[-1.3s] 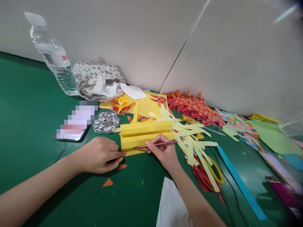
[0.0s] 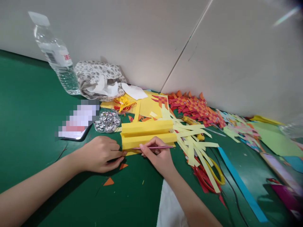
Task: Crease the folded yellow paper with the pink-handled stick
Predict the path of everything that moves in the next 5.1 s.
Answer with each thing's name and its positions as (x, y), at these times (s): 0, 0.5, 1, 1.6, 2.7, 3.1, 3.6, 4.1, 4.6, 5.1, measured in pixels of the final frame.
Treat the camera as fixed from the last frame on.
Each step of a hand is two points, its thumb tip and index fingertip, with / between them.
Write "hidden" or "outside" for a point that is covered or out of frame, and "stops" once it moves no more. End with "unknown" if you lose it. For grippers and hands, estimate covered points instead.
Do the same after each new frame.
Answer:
pink-handled stick: (152, 148) (156, 146) (159, 145) (153, 148) (159, 147) (150, 149) (156, 147) (150, 149) (153, 148) (150, 149)
left hand: (123, 157)/(127, 156) (123, 157)/(128, 156) (121, 154)/(121, 155) (121, 150)/(122, 151) stops
right hand: (141, 145)/(146, 149) (144, 143)/(150, 148) (147, 141)/(153, 147) (140, 146)/(146, 150) (147, 143)/(153, 148) (138, 147)/(143, 151) (145, 143)/(151, 150) (138, 147)/(144, 151) (141, 145)/(148, 150) (138, 148)/(143, 151)

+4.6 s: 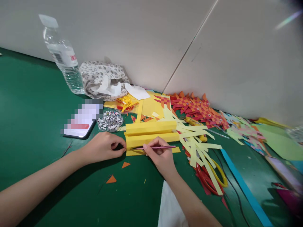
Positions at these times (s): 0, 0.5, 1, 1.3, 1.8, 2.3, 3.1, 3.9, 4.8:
folded yellow paper: (151, 135) (152, 135) (152, 135) (152, 135) (152, 135) (151, 135) (151, 128) (150, 131) (152, 132)
pink-handled stick: (155, 148) (152, 149) (153, 149) (152, 150) (152, 149) (155, 148) (156, 160) (180, 143) (172, 145)
left hand: (123, 149)/(124, 149) (122, 149)/(124, 150) (122, 149)/(124, 150) (122, 149)/(124, 150) (123, 149)/(124, 150) (122, 149)/(123, 149) (123, 134)/(121, 136) (132, 151)/(131, 153) (132, 163)/(146, 152)
right hand: (143, 144)/(151, 150) (141, 147)/(146, 151) (141, 147)/(146, 151) (141, 148)/(146, 151) (140, 148)/(146, 152) (143, 145)/(149, 151) (144, 155)/(138, 148) (165, 136)/(175, 138) (156, 138)/(166, 140)

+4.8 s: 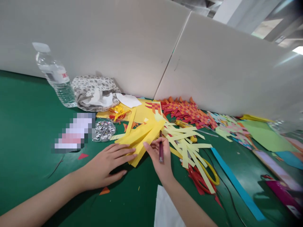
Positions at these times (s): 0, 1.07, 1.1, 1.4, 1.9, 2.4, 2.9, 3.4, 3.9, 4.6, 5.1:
folded yellow paper: (142, 138) (137, 140) (137, 140) (137, 142) (137, 144) (139, 145) (136, 147) (137, 143) stops
pink-handled stick: (161, 148) (152, 150) (152, 150) (151, 153) (153, 152) (153, 158) (158, 148) (146, 155) (148, 150) (158, 143) (161, 143)
left hand: (125, 171)/(137, 158) (123, 153)/(127, 141) (123, 152)/(126, 141) (117, 145)/(112, 145) (120, 155)/(120, 142) (120, 154)/(120, 144) (121, 151)/(121, 142) (124, 161)/(122, 141) (121, 153)/(121, 141) (121, 153)/(118, 145) (121, 153)/(118, 145)
right hand: (146, 143)/(156, 144) (150, 149)/(146, 151) (150, 149)/(146, 152) (140, 155)/(144, 153) (143, 150)/(146, 152) (144, 155)/(140, 152) (148, 148)/(150, 147) (137, 152)/(140, 156) (138, 149)/(143, 150) (147, 143)/(153, 144) (150, 143)/(157, 143)

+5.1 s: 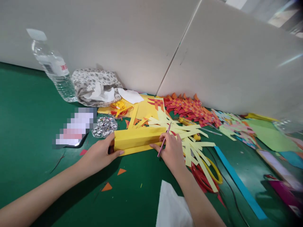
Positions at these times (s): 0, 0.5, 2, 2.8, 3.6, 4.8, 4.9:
folded yellow paper: (140, 140) (140, 141) (142, 134) (141, 131) (141, 138) (144, 144) (144, 143)
pink-handled stick: (164, 141) (172, 137) (142, 163) (172, 147) (155, 156) (166, 150) (166, 150)
left hand: (123, 150)/(120, 142) (122, 150)/(120, 142) (130, 145)/(126, 136) (127, 147)/(123, 136) (124, 144)/(128, 144) (124, 152)/(121, 143) (123, 150)/(119, 143)
right hand: (153, 140)/(160, 140) (169, 142)/(166, 135) (142, 162)/(133, 167) (160, 144)/(167, 145) (145, 155)/(146, 156) (166, 143)/(154, 142) (161, 144)/(152, 144)

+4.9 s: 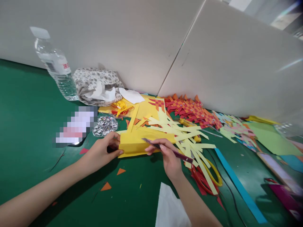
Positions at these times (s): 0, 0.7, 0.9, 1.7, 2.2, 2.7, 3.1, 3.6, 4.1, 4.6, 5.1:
folded yellow paper: (144, 143) (148, 140) stops
pink-handled stick: (167, 151) (161, 160) (157, 156) (150, 150) (147, 148) (146, 148) (148, 148) (151, 148) (148, 149) stops
left hand: (123, 150)/(119, 143) (122, 149)/(128, 151) (122, 150)/(129, 148) (119, 149)/(122, 153) (119, 150)/(122, 150) (119, 149)/(124, 150) (119, 150)/(126, 148) stops
right hand: (161, 145)/(153, 144) (144, 154)/(146, 156) (139, 152)/(142, 156) (139, 148)/(141, 149) (139, 146)/(140, 149) (139, 147)/(139, 149) (140, 146)/(141, 149) (143, 145)/(144, 149) (140, 146)/(141, 150) (139, 147)/(139, 151) (139, 148)/(139, 151)

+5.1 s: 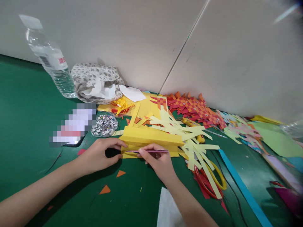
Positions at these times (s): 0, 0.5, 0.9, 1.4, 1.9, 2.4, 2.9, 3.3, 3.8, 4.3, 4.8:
pink-handled stick: (148, 151) (147, 151) (149, 151) (148, 152) (148, 152) (152, 151) (147, 152) (147, 151) (152, 151) (149, 151) (160, 149)
right hand: (140, 150)/(139, 152) (138, 150)/(138, 152) (140, 149)/(141, 153) (139, 151)/(140, 153) (139, 151)/(141, 154) (143, 148)/(147, 153) (138, 151)/(139, 153) (138, 151)/(139, 152) (144, 148)/(146, 153) (140, 149)/(142, 153) (152, 145)/(154, 150)

